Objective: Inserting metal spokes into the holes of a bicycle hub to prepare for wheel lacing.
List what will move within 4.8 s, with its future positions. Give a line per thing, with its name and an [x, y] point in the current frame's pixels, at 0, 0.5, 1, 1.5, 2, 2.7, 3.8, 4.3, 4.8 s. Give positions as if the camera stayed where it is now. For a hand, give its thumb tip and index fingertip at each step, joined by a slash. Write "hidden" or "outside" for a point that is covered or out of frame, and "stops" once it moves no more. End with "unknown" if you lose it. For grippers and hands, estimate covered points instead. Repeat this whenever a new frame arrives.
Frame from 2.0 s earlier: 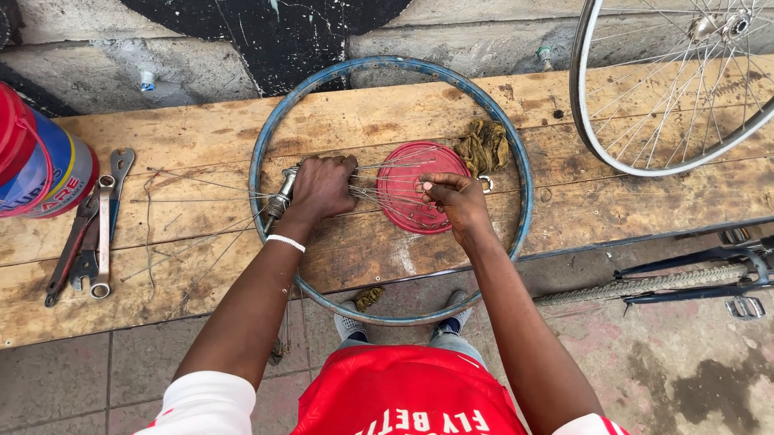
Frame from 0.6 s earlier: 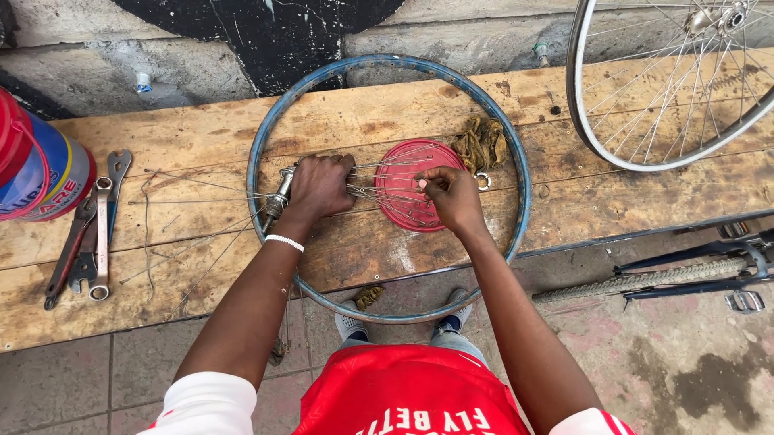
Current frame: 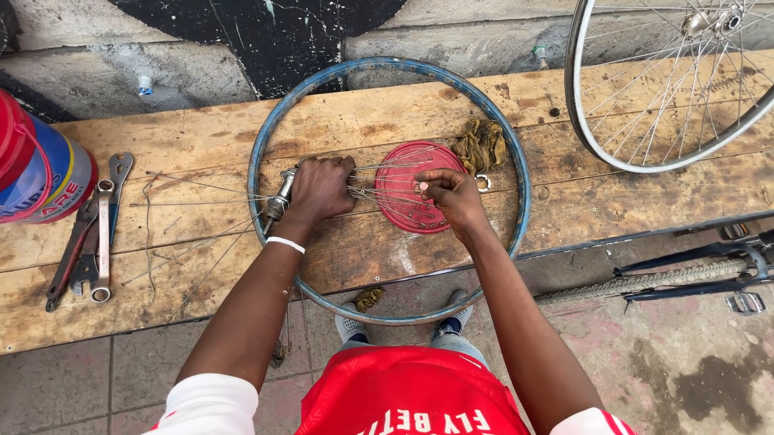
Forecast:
right hand: [420, 187]/[418, 174] [419, 187]/[417, 177] [421, 185]/[421, 185] [423, 173]/[418, 193] [427, 163]/[419, 193] [421, 167]/[413, 195] [421, 169]/[414, 191] [418, 173]/[415, 195] [459, 179]/[458, 167]

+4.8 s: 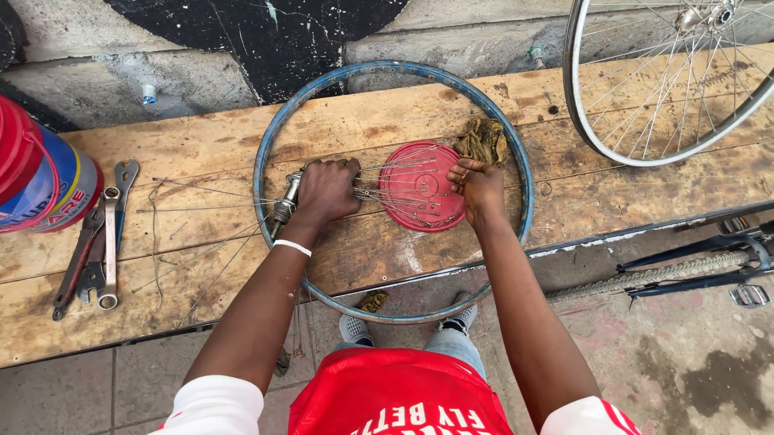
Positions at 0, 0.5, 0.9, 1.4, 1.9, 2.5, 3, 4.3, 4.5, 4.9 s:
right hand: [462, 175]/[461, 164] [445, 160]/[447, 156] [442, 160]/[442, 155] [441, 161]/[440, 155] [438, 153]/[435, 174] [445, 142]/[438, 167] [436, 152]/[434, 166] [441, 212]/[434, 198] stops

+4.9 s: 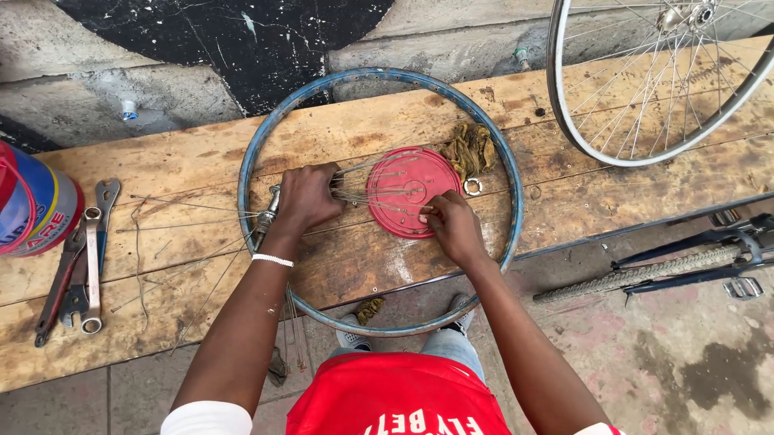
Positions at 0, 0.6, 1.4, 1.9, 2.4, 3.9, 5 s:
right hand: [425, 218]/[424, 212] [436, 224]/[449, 218] [436, 224]/[449, 224] [446, 211]/[445, 220] [427, 230]/[429, 230] [422, 228]/[411, 222] [376, 197]/[376, 191]

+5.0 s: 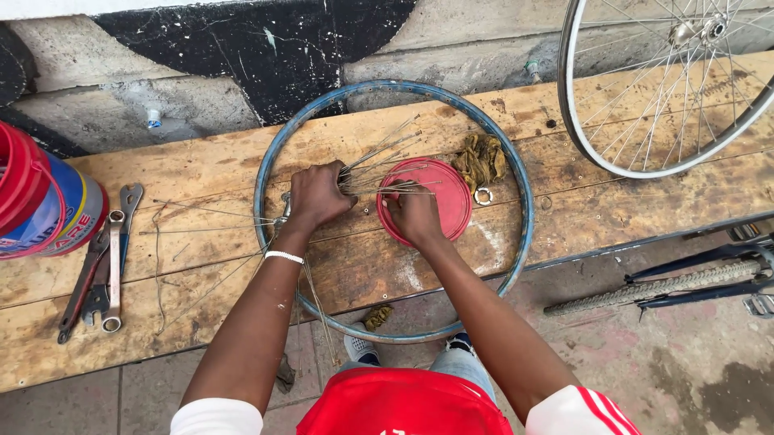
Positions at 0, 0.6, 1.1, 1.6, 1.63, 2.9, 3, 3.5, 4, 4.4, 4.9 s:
left hand: [342, 201]/[344, 182] [343, 207]/[347, 189] [346, 207]/[347, 193] [351, 211]/[356, 192] [351, 210]/[356, 192] [355, 210]/[356, 192] [354, 210]/[356, 192] [353, 211]/[356, 192] [353, 211]/[355, 193] [353, 213]/[355, 193] [357, 214]/[362, 180]
right hand: [390, 203]/[390, 198] [427, 178]/[424, 177] [445, 166]/[443, 163] [440, 172]/[439, 163] [440, 171]/[438, 163] [434, 166]/[430, 161] [434, 166]/[430, 162] [435, 170]/[433, 169] [433, 172]/[428, 183] [433, 161]/[424, 179] [431, 169]/[428, 180]

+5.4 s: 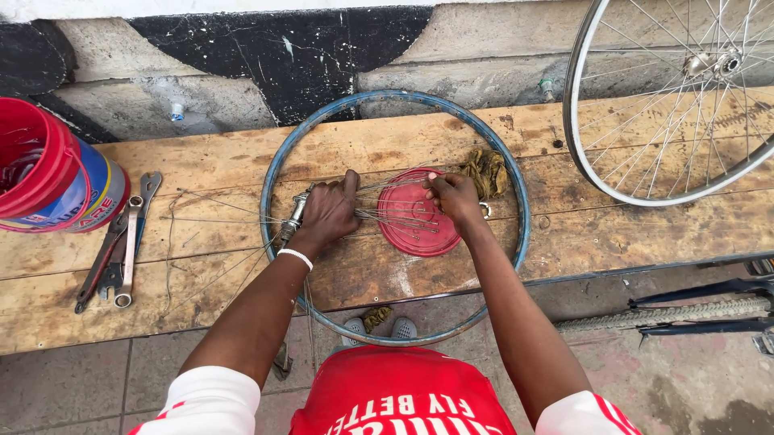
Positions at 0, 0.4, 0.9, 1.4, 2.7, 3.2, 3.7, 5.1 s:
left hand: [353, 218]/[353, 191] [352, 218]/[349, 191] [352, 215]/[357, 183] [350, 211]/[360, 188] [349, 215]/[369, 181] [348, 213]/[378, 174] [350, 215]/[382, 170] [353, 210]/[385, 177]
right hand: [429, 176]/[425, 185] [428, 176]/[425, 184] [424, 176]/[425, 184] [424, 179]/[422, 183] [430, 177]/[421, 179] [427, 177]/[420, 179] [421, 164]/[414, 171] [421, 173]/[416, 181]

